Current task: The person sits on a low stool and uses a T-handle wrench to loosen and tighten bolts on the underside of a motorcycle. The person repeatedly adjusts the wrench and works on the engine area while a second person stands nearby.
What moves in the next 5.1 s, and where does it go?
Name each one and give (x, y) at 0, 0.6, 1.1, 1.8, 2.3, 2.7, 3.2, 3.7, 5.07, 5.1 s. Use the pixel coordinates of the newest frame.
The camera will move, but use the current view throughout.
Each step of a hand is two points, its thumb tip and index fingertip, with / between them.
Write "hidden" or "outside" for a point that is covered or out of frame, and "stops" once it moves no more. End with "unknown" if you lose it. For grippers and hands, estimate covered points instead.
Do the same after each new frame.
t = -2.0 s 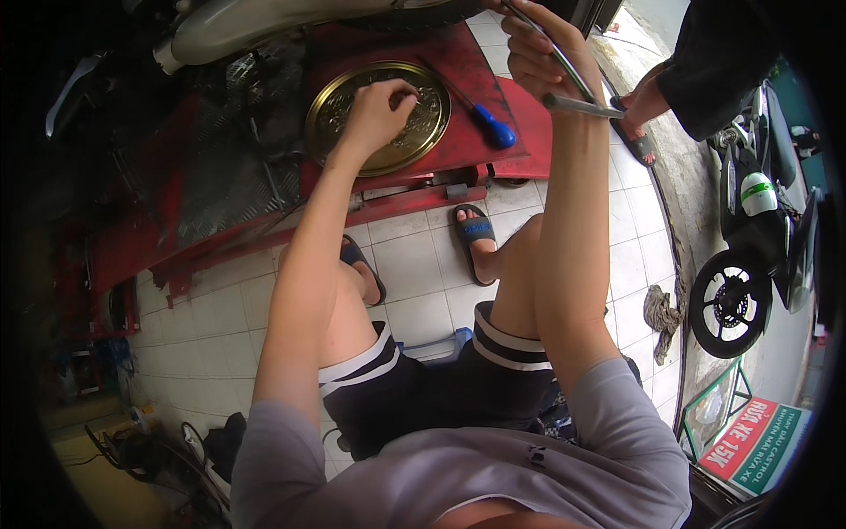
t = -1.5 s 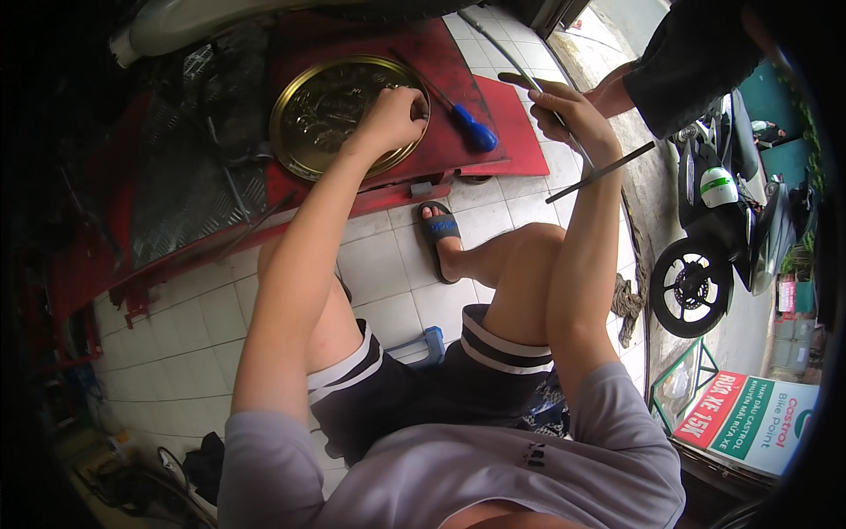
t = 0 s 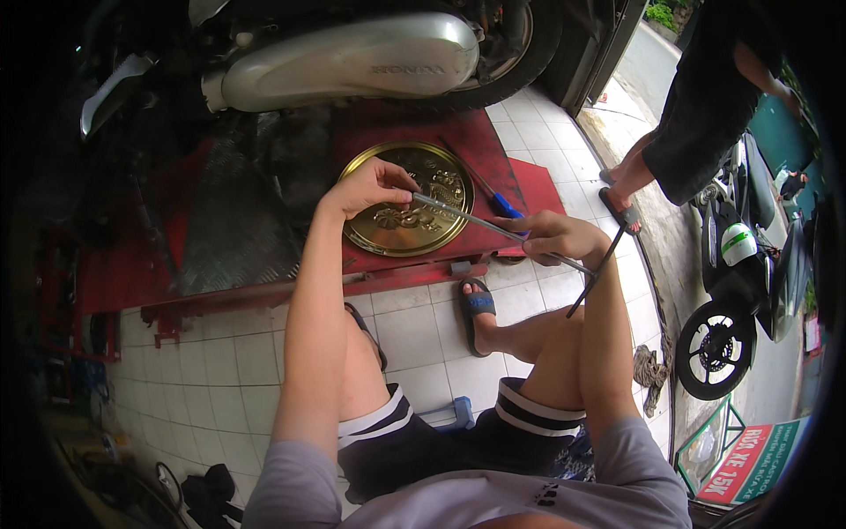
metal T-handle wrench: (509, 234) (449, 160) (474, 132) (522, 70) (521, 74) (489, 79) (376, 131) (315, 83) (328, 131) (328, 128)
small steel bolt: (408, 193) (360, 19) (344, 17) hidden hidden hidden hidden hidden hidden hidden
left hand: (411, 197)/(418, 190) (415, 57)/(400, 54) (392, 22)/(398, 28) (376, 16)/(401, 30) (375, 15)/(401, 30) (369, 18)/(407, 50) (364, 242)/(356, 265) (321, 138)/(274, 146) (423, 294)/(307, 178) (442, 283)/(313, 160)
right hand: (529, 252)/(494, 220) (439, 180)/(437, 121) (425, 112)/(418, 96) (418, 47)/(419, 23) (405, 50)/(414, 28) (390, 53)/(401, 47) (358, 79)/(342, 91) (315, 168)/(316, 199) (344, 81)/(323, 97) (350, 77)/(327, 92)

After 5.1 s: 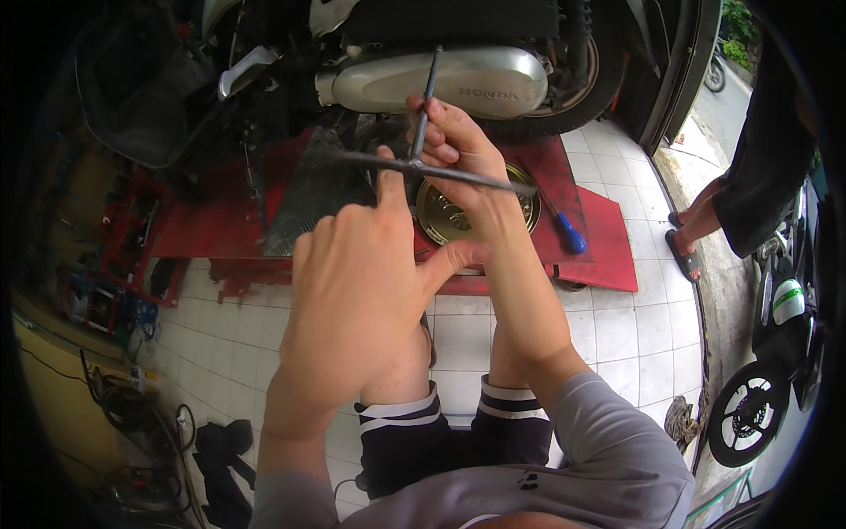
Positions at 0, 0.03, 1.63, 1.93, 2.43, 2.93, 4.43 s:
metal T-handle wrench: (422, 130) (422, 128) (446, 114) (457, 109) (452, 113) (443, 115) (474, 148)
left hand: (473, 254)/(403, 159) (487, 246)/(410, 147) (470, 196)/(428, 150) (489, 217)/(437, 148) (507, 186)/(447, 141) (531, 196)/(477, 131) (407, 127)/(434, 110)
right hand: (436, 96)/(420, 105) (440, 94)/(423, 103) (459, 99)/(435, 109) (470, 90)/(447, 97) (463, 91)/(442, 95) (462, 86)/(440, 85) (462, 85)/(447, 98)

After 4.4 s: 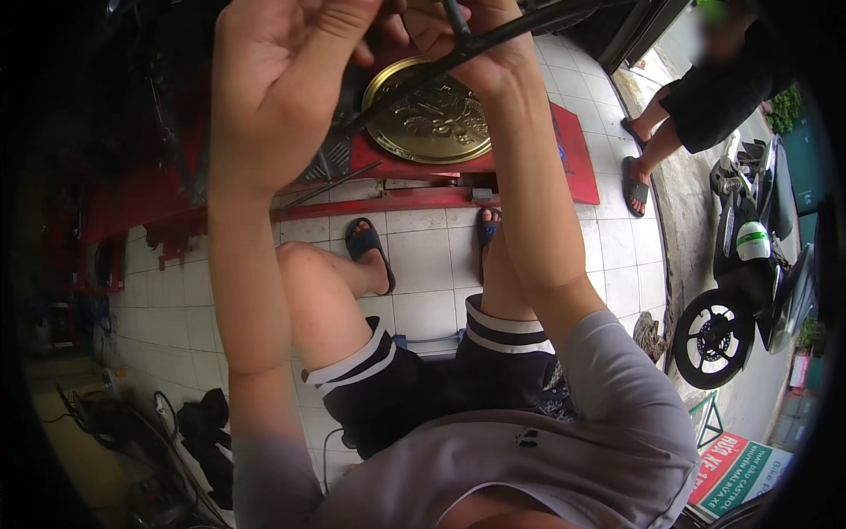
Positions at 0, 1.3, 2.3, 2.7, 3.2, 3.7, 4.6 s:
metal T-handle wrench: (457, 24) (499, 94) (462, 125) (463, 126) (434, 123) (398, 28) outside
small steel bolt: hidden hidden (367, 56) (370, 53) (356, 36) outside hidden
left hand: outside (387, 131)/(389, 130) (366, 57)/(376, 55) (376, 56)/(384, 54) (368, 43)/(373, 45) outside outside
right hand: outside (496, 90)/(505, 118) (458, 129)/(471, 151) (457, 132)/(473, 154) (429, 128)/(454, 154) (375, 24)/(409, 57) outside

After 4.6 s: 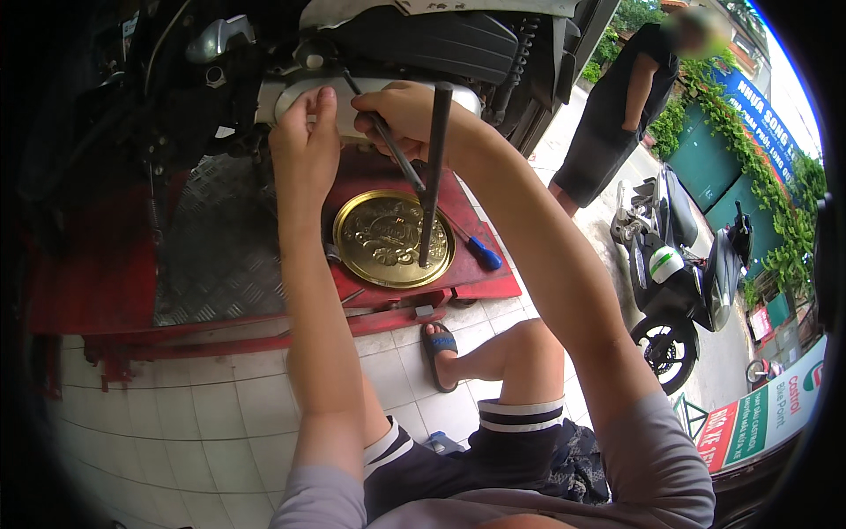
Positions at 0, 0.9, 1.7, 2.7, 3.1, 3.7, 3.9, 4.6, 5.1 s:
metal T-handle wrench: (389, 140) (366, 127) (349, 156) (376, 153) (351, 140) (348, 154) (368, 151) (356, 150) (355, 145)
left hand: (330, 89)/(336, 101) (383, 254)/(413, 205) (423, 269)/(366, 216) (426, 286)/(380, 201) (373, 184)/(375, 150) (466, 299)/(418, 209) (445, 258)/(371, 178) (443, 245)/(372, 174) (440, 270)/(384, 192)
right hand: (358, 105)/(363, 129) (386, 129)/(348, 147) (358, 142)/(330, 148) (380, 124)/(357, 125) (359, 130)/(333, 137) (368, 133)/(344, 142) (377, 130)/(347, 134) (373, 126)/(339, 128) (378, 116)/(349, 116)

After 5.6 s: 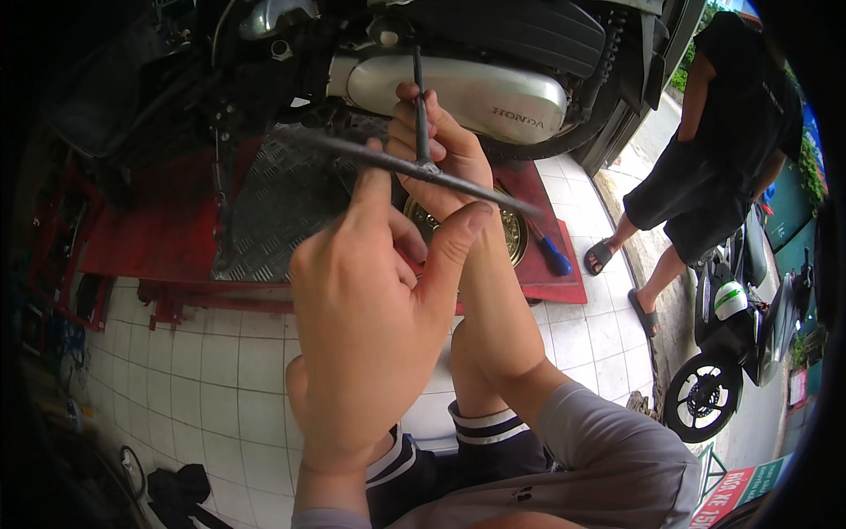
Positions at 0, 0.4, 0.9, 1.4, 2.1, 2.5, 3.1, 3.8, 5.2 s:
metal T-handle wrench: (422, 127) (420, 118) (410, 119) (409, 144) (519, 220) (522, 221) (509, 217) (490, 218) (384, 159)
small steel bolt: hidden hidden hidden hidden hidden hidden (433, 225) (415, 175) hidden
left hand: (480, 218)/(417, 161) (470, 176)/(406, 101) (378, 131)/(434, 135) (357, 138)/(393, 133) (450, 262)/(437, 244) (437, 256)/(436, 250) (428, 218)/(427, 219) (423, 182)/(419, 178) (354, 60)/(353, 76)
right hand: (435, 92)/(410, 93) (443, 89)/(409, 89) (424, 86)/(399, 90) (415, 103)/(393, 116) (520, 231)/(530, 243) (532, 232)/(536, 240) (519, 228)/(523, 234) (506, 230)/(510, 234) (368, 149)/(372, 193)

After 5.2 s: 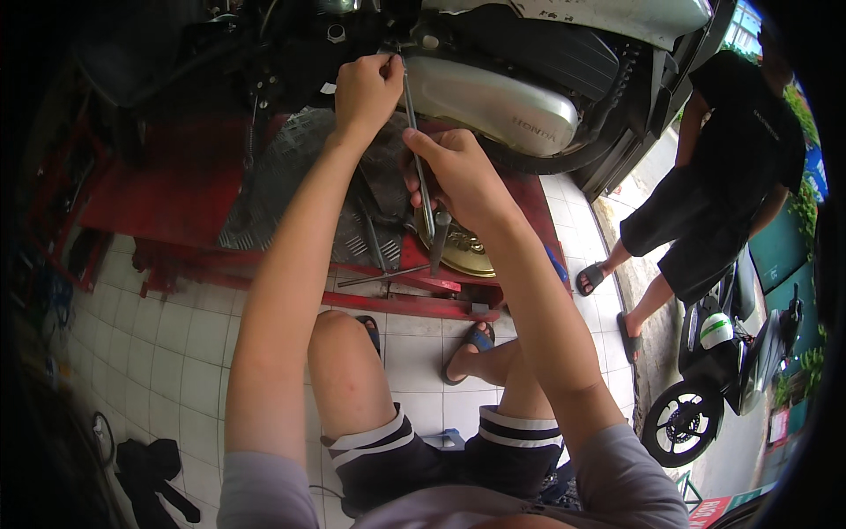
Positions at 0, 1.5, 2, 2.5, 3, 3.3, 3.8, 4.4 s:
metal T-handle wrench: (416, 148) (355, 125) (379, 107) (372, 100) (368, 101) (375, 101) stops
left hand: (400, 58)/(395, 73) (309, 98)/(302, 66) (437, 182)/(409, 133) (446, 193)/(393, 134) (427, 183)/(362, 130) (421, 167)/(374, 151) (431, 186)/(402, 153) (437, 199)/(386, 131)
right hand: (409, 135)/(407, 173) (356, 105)/(362, 140) (365, 105)/(359, 107) (383, 72)/(367, 86) (387, 67)/(370, 78) (390, 68)/(376, 78) (384, 84)/(367, 96) (387, 81)/(375, 89)

